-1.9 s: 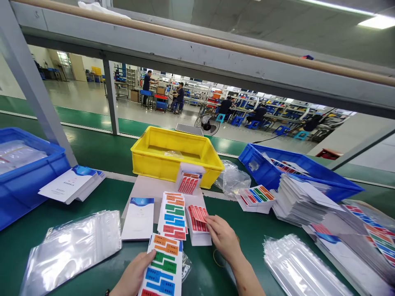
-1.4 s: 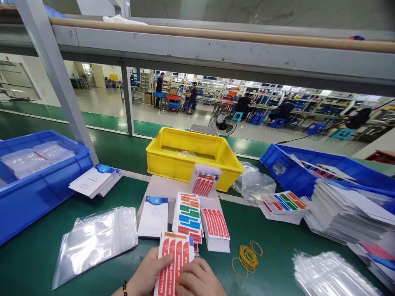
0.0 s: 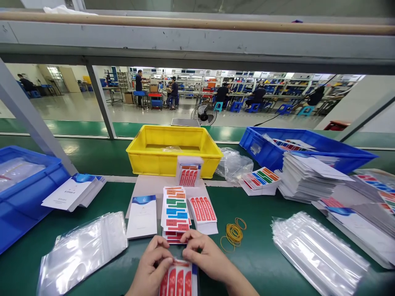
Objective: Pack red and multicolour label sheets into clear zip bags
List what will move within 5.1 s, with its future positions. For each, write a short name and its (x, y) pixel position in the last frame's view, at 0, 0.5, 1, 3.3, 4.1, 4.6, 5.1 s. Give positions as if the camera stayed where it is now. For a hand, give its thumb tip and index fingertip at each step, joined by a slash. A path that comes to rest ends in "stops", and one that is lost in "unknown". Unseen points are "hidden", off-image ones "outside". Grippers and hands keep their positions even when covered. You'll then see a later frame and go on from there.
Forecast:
red label sheet: (177, 282) (177, 284) (175, 294) hidden hidden hidden (174, 292)
clear zip bag: (177, 277) (176, 274) (173, 284) hidden (175, 294) stops
left hand: (173, 255)/(174, 266) (172, 252)/(166, 263) (174, 259)/(170, 269) unknown
right hand: (182, 252)/(183, 260) (184, 259)/(177, 251) (177, 261)/(176, 268) (188, 237)/(184, 240) (189, 236)/(186, 240) (183, 234)/(181, 238) (187, 240)/(182, 246)

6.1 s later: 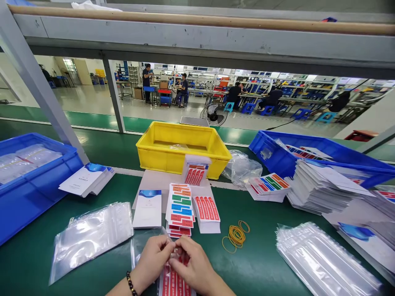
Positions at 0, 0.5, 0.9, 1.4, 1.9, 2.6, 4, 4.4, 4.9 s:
clear zip bag: (151, 251) (174, 265) (169, 264) (166, 271) (160, 276) (192, 259) stops
white and blue booklet: (148, 207) (148, 207) (148, 207) (148, 207) (144, 208) (171, 264) hidden hidden hidden
multicolour label sheet: (181, 205) (181, 205) (181, 205) (181, 205) (181, 205) (180, 203) (171, 260) stops
left hand: (176, 242)/(170, 256) (174, 248)/(165, 261) (167, 236)/(167, 247) (170, 259)/(171, 270) (177, 265)/(177, 271) (169, 235)/(180, 248) (174, 238)/(181, 243) stops
right hand: (173, 259)/(173, 255) (186, 240)/(188, 253) (180, 252)/(173, 256) (181, 237)/(180, 244) (156, 214)/(150, 216) (185, 221)/(180, 215) (212, 218)/(207, 218) (216, 222)/(207, 212) (215, 222)/(208, 214)

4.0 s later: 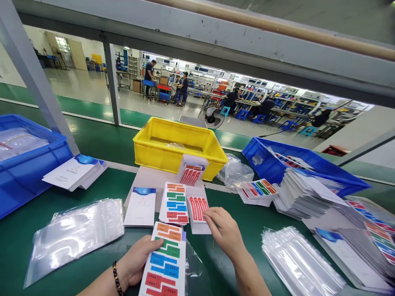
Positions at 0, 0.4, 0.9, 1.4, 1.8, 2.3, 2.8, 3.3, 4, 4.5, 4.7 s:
clear zip bag: (193, 265) (193, 265) (193, 265) (193, 265) (193, 265) (193, 265) (193, 265) (183, 270) (172, 276) (174, 280) (171, 280)
red label sheet: (199, 209) (199, 209) (200, 209) (200, 209) (199, 210) (199, 210) (212, 202) (164, 255) (184, 221) (181, 228) (184, 232)
left hand: (169, 239)/(174, 244) (170, 243)/(173, 247) (170, 241)/(174, 245) (170, 243)/(173, 246) (170, 242)/(173, 245) (170, 244)/(172, 246) (166, 234)/(171, 239) (166, 238)/(172, 238) (166, 265)/(167, 276) (167, 258)/(169, 266) (169, 257)/(170, 264)
right hand: (207, 220)/(202, 220) (209, 223)/(201, 212) (208, 223)/(202, 215) (211, 222)/(202, 215) (211, 222)/(202, 216) (209, 222)/(202, 216) (219, 218)/(214, 207) (172, 279)/(169, 272) (202, 215)/(200, 211) (197, 219)/(195, 215) (197, 221)/(196, 215)

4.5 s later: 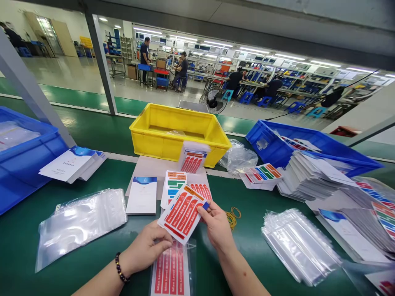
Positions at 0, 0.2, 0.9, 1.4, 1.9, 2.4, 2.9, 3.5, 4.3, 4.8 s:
red label sheet: (183, 214) (186, 218) (185, 222) (172, 267) (172, 271) (171, 276) (173, 274) (174, 272) (175, 264) (175, 264)
clear zip bag: hidden hidden hidden hidden hidden hidden hidden hidden (82, 224) (165, 261)
left hand: (170, 242)/(172, 250) (171, 242)/(172, 248) (174, 243)/(175, 249) (173, 237)/(173, 242) (171, 230)/(165, 236) (173, 236)/(168, 241) (168, 231)/(166, 236) (165, 231)/(166, 240) (80, 229)/(75, 237) (168, 239)/(164, 248)
right hand: (198, 206)/(197, 201) (198, 207)/(198, 202) (197, 211)/(195, 197) (181, 237)/(179, 238) (182, 237)/(175, 224) (174, 235)/(176, 242) (177, 232)/(179, 240) (177, 231)/(178, 241) (184, 226)/(180, 226) (172, 239)/(163, 220)

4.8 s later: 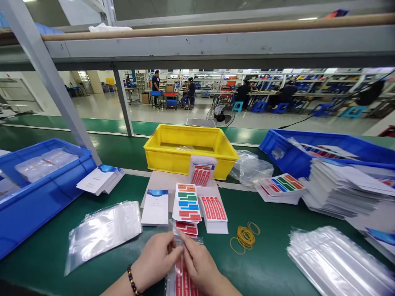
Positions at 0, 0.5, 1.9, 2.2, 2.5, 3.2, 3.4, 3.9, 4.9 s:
clear zip bag: (175, 259) (171, 248) (179, 258) (174, 270) (159, 261) (188, 255) stops
white and blue booklet: (156, 206) (156, 206) (156, 206) (156, 206) (155, 205) (175, 252) (176, 252) hidden hidden
multicolour label sheet: (188, 202) (188, 202) (188, 202) (188, 202) (188, 202) (188, 202) (187, 202) (181, 246) (181, 246)
left hand: (180, 247)/(176, 256) (185, 237)/(177, 249) (176, 255)/(175, 262) (180, 266)/(181, 275) (178, 254)/(181, 262) (173, 245)/(183, 233) (174, 235)/(182, 234) (173, 223)/(186, 231) (174, 222)/(184, 229)
right hand: (184, 249)/(175, 230) (184, 243)/(187, 256) (190, 244)/(193, 255) (159, 227)/(153, 214) (162, 212)/(159, 215) (193, 192)/(191, 183) (192, 191)/(194, 189) (192, 212)/(192, 215) (217, 219)/(209, 210)

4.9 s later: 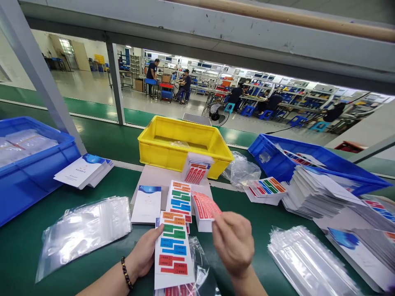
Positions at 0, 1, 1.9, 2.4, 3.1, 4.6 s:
clear zip bag: (201, 267) (201, 267) (180, 274) (180, 279) (181, 265) (178, 269)
red label sheet: (206, 206) (176, 262) (189, 229) (188, 240) (176, 278) (172, 283)
left hand: (168, 224)/(178, 231) (181, 252)/(186, 254) (174, 252)/(178, 259) (178, 258)/(179, 265) (176, 241)/(171, 241) (170, 244)/(170, 243)
right hand: (215, 222)/(209, 214) (185, 231)/(179, 229) (201, 216)/(200, 215) (197, 222)/(195, 224) (188, 245)/(180, 239) (182, 244)/(184, 250)

